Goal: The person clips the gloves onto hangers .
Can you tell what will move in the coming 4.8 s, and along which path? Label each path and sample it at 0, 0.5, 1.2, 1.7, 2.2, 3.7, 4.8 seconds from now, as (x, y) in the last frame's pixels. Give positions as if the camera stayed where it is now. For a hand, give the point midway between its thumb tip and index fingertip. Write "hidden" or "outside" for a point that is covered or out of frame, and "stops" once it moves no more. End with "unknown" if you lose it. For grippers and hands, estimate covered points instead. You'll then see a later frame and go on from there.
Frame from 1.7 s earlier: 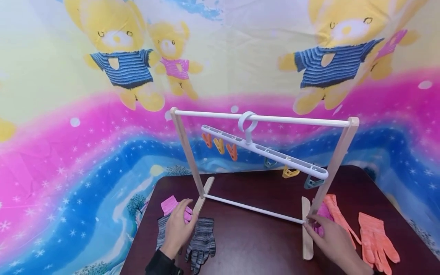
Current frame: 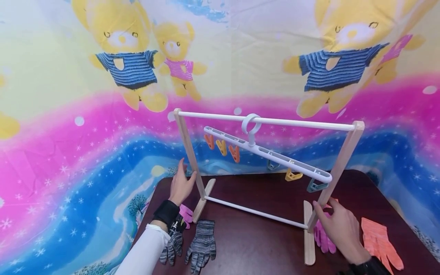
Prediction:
wooden rack with white rails: (261, 167) (260, 167) (261, 166) (260, 165) (259, 164) (254, 161) (253, 161)
left hand: (191, 165) (198, 163) (197, 168) (197, 169) (196, 171) (192, 179) (191, 182)
right hand: (320, 203) (322, 202) (322, 205) (322, 203) (322, 201) (317, 188) (315, 183)

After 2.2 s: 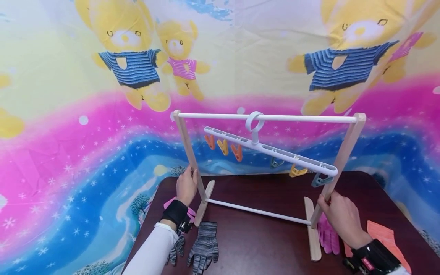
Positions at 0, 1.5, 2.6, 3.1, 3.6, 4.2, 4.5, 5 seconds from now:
left hand: (198, 171) (195, 179) (194, 183) stops
right hand: (327, 203) (322, 189) (319, 185) stops

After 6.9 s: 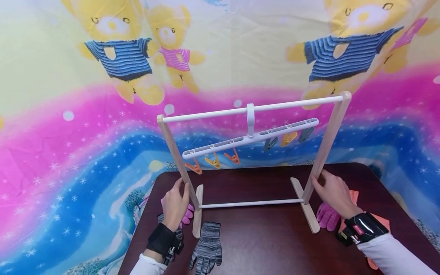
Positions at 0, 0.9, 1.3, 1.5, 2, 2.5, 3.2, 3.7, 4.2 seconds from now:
left hand: (189, 181) (189, 201) (195, 210) (197, 214) (201, 228) (196, 231) (191, 233) (196, 234) (207, 237)
right hand: (316, 177) (318, 191) (309, 199) (303, 205) (292, 217) (279, 219) (258, 228) (248, 234) (244, 238)

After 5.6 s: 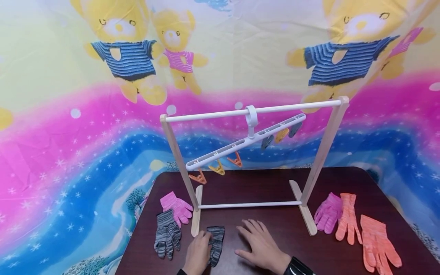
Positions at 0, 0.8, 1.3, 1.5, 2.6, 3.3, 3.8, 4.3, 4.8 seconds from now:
gray striped knit glove: (212, 245) (209, 241) (208, 237) (206, 235) (200, 227) (197, 222) (196, 218) (194, 215) (193, 214)
left hand: (214, 245) (207, 241) (205, 236) (203, 234) (196, 226) (192, 222) (191, 218) (189, 216) (188, 214)
right hand: (238, 240) (239, 233) (239, 228) (238, 226) (232, 218) (223, 209) (220, 204) (215, 199) (210, 192)

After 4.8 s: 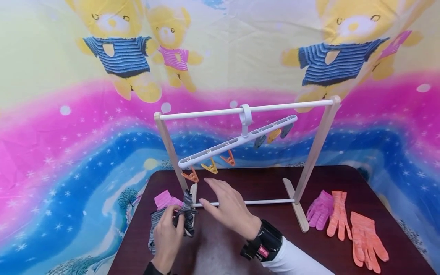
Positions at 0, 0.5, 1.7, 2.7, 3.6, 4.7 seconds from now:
gray striped knit glove: (188, 212) (188, 210) (188, 211) (188, 212) (192, 216) (197, 213)
left hand: (182, 212) (182, 211) (182, 212) (183, 210) (186, 210) (196, 205)
right hand: (205, 190) (200, 185) (189, 182) (190, 180) (191, 178) (192, 175)

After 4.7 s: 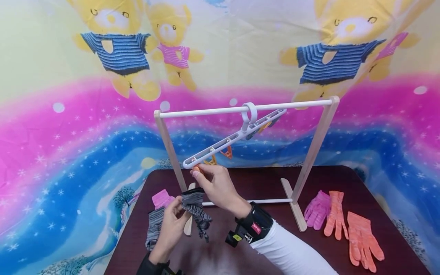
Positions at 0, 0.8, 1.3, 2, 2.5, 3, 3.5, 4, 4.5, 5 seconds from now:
gray striped knit glove: (197, 212) (199, 206) (199, 205) (200, 204) (198, 203) (196, 203) (196, 201) (195, 196) stops
left hand: (196, 203) (200, 196) (200, 195) (201, 193) (200, 194) (199, 194) (196, 193) (189, 198) stops

